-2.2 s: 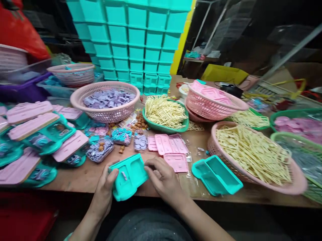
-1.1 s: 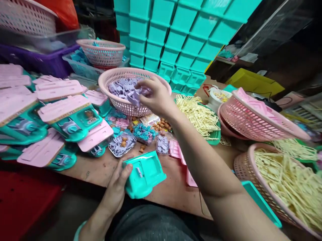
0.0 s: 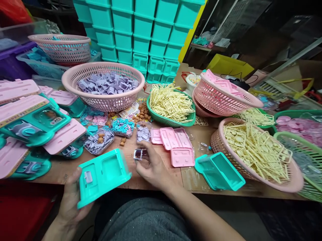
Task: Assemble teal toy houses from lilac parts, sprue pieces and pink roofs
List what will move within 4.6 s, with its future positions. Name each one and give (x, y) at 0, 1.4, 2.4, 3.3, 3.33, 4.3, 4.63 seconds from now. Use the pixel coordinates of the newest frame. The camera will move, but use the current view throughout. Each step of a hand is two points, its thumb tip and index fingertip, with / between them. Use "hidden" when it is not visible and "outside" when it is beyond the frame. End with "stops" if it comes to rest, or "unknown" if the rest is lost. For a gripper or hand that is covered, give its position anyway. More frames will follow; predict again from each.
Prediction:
teal toy house body: (103, 177) (131, 165) (133, 165) (133, 166) (133, 165) (137, 167) (138, 169)
lilac dial panel: (140, 155) (137, 171) (138, 175) (137, 175) (137, 175) (138, 186) (137, 188)
left hand: (84, 159)/(95, 155) (128, 167)/(123, 155) (131, 170)/(124, 154) (128, 171)/(124, 154) (128, 172)/(124, 154) (139, 198)/(123, 154) (137, 193)/(124, 155)
right hand: (138, 161)/(134, 149) (137, 177)/(137, 182) (137, 180)/(141, 187) (136, 183)/(139, 191) (136, 184)/(139, 191) (140, 189)/(138, 167) (143, 189)/(139, 175)

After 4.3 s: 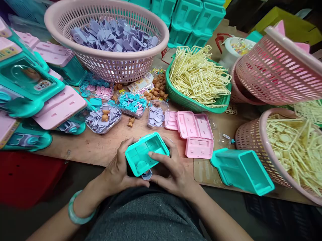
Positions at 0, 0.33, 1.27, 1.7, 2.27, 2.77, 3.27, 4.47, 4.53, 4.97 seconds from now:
teal toy house body: (147, 154) (148, 155) (148, 156) (146, 152) (158, 157) (144, 150) (135, 148) (133, 158) (131, 160) (135, 165)
lilac dial panel: (146, 175) (146, 176) (146, 175) (146, 171) (155, 174) (144, 170) (125, 148) (122, 155) (120, 158) (124, 161)
small clear tray of lilac pieces: (156, 115) (156, 115) (156, 115) (156, 115) (156, 115) (156, 115) (156, 115) (156, 115) (156, 115) (151, 126)
left hand: (146, 185)/(131, 138) (145, 179)/(132, 139) (146, 175)/(134, 141) (144, 172)/(131, 137) (156, 183)/(142, 144) (142, 169)/(129, 139) (114, 148)/(122, 134) (119, 148)/(122, 139) (117, 148)/(121, 139) (120, 147)/(126, 138)
right hand: (148, 176)/(149, 155) (151, 176)/(149, 163) (149, 176)/(150, 163) (146, 172)/(145, 156) (156, 165)/(152, 159) (147, 169)/(144, 157) (147, 153)/(141, 128) (159, 112)/(154, 100) (157, 114)/(152, 102) (156, 106)/(151, 106)

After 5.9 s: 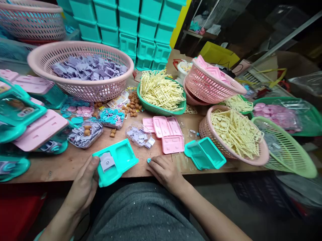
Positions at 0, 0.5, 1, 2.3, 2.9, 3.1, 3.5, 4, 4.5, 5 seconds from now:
teal toy house body: (115, 162) (117, 164) (123, 168) (115, 166) (112, 162) (119, 165) (128, 171) (130, 168) (143, 162) (147, 158)
lilac dial panel: (107, 161) (110, 163) (126, 171) (106, 166) (101, 160) (115, 161) (125, 168) (124, 163) (136, 156) (141, 155)
small blue knob: (149, 160) (147, 162) (144, 173) (107, 166) (101, 161) (116, 163) (126, 169) (125, 164) (136, 157) (142, 155)
brown bear figurine: hidden hidden hidden hidden (128, 134) (132, 143) (141, 164) (142, 161) (154, 158) (157, 153)
teal toy house body: (205, 154) (205, 154) (205, 154) (205, 154) (205, 154) (205, 154) (205, 154) (205, 154) (205, 154) (209, 148)
left hand: (100, 156)/(106, 153) (100, 158)/(108, 156) (117, 165)/(110, 160) (100, 159)/(104, 156) (97, 153)/(103, 152) (108, 154)/(115, 150) (121, 157)/(122, 156) (126, 155)/(124, 151) (139, 147)/(140, 144) (140, 147)/(139, 143)
right hand: (151, 168)/(148, 167) (149, 163)/(150, 167) (147, 171)/(148, 174) (148, 136)/(142, 136) (127, 134)/(124, 133) (142, 167)/(130, 164) (151, 182)/(140, 175) (178, 153)/(173, 147) (178, 151)/(174, 143) (182, 136)/(177, 127)

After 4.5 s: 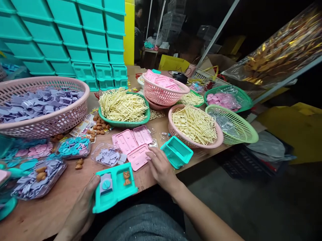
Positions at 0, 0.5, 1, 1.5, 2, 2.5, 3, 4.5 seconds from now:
teal toy house body: (115, 187) (116, 182) (115, 184) (115, 184) (117, 184) (116, 188) (109, 197) (94, 193)
lilac dial panel: (106, 183) (109, 181) (109, 182) (111, 181) (115, 181) (113, 189) (100, 206) (85, 207)
small blue knob: (106, 185) (110, 181) (110, 183) (112, 182) (117, 181) (114, 191) (101, 209) (86, 210)
brown bear figurine: (127, 178) (127, 172) (126, 173) (126, 174) (129, 175) (127, 179) (123, 186) (109, 190)
clear plastic window cover: hidden (156, 138) (150, 146) (136, 163) (134, 166) (128, 182) (122, 190) (106, 194)
left hand: (104, 174)/(111, 168) (103, 174)/(109, 168) (104, 175)/(108, 171) (104, 174)/(109, 171) (108, 173)/(110, 173) (105, 180)/(109, 174) (85, 196)/(101, 169) (102, 202)/(74, 169)
right hand: (150, 161)/(144, 154) (154, 144)/(148, 136) (149, 146)/(148, 142) (137, 160)/(133, 160) (138, 163)/(132, 163) (124, 178)/(122, 162) (119, 190)/(117, 159) (103, 198)/(102, 165)

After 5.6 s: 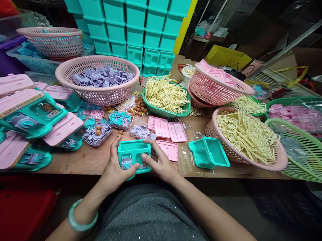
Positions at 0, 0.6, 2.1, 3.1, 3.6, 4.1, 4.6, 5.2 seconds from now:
lilac dial panel: (127, 163) (125, 162) (127, 166) (135, 153) (134, 154) (130, 153) (126, 164) (124, 165)
clear plastic window cover: (143, 161) (141, 161) hidden (150, 149) (157, 148) (147, 149) (141, 161) (143, 155)
left hand: (137, 161)/(120, 136) (136, 159)/(119, 134) (134, 162)/(119, 137) (136, 152)/(122, 137) (139, 153)/(125, 139) (133, 153)/(123, 139) (130, 160)/(133, 135) (131, 156)/(131, 133)
right hand: (140, 155)/(141, 142) (141, 154)/(141, 142) (139, 164)/(141, 137) (149, 157)/(151, 138) (156, 142)/(156, 149) (143, 160)/(148, 137) (136, 165)/(140, 136) (140, 159)/(140, 134)

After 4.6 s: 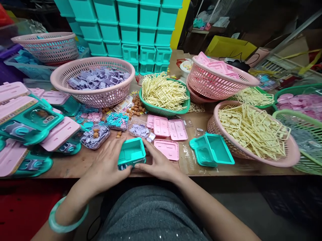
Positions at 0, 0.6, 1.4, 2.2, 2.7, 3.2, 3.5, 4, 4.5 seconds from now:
teal toy house body: (132, 153) (129, 155) (123, 156) (124, 152) (127, 151) (128, 150) (131, 152) (132, 150) (134, 153)
lilac dial panel: (123, 167) (121, 168) (119, 170) (116, 154) (123, 155) (123, 153) (123, 153) (127, 152) (127, 155)
brown bear figurine: hidden hidden hidden (132, 150) (136, 148) (137, 147) (139, 150) (142, 148) (143, 150)
clear plastic window cover: (139, 163) (140, 156) hidden (134, 150) (138, 148) (148, 145) (150, 148) (152, 148) (154, 151)
left hand: (128, 162)/(130, 136) (128, 158)/(127, 135) (124, 175)/(107, 136) (121, 151)/(110, 137) (132, 153)/(114, 137) (131, 153)/(115, 136) (132, 153)/(120, 138) (135, 150)/(120, 137) (134, 152)/(122, 140)
right hand: (134, 167)/(137, 137) (137, 162)/(137, 135) (131, 166)/(128, 140) (129, 163)/(138, 140) (134, 160)/(139, 139) (147, 144)/(150, 150) (150, 144)/(152, 152) (152, 141)/(154, 150) (151, 141)/(150, 148)

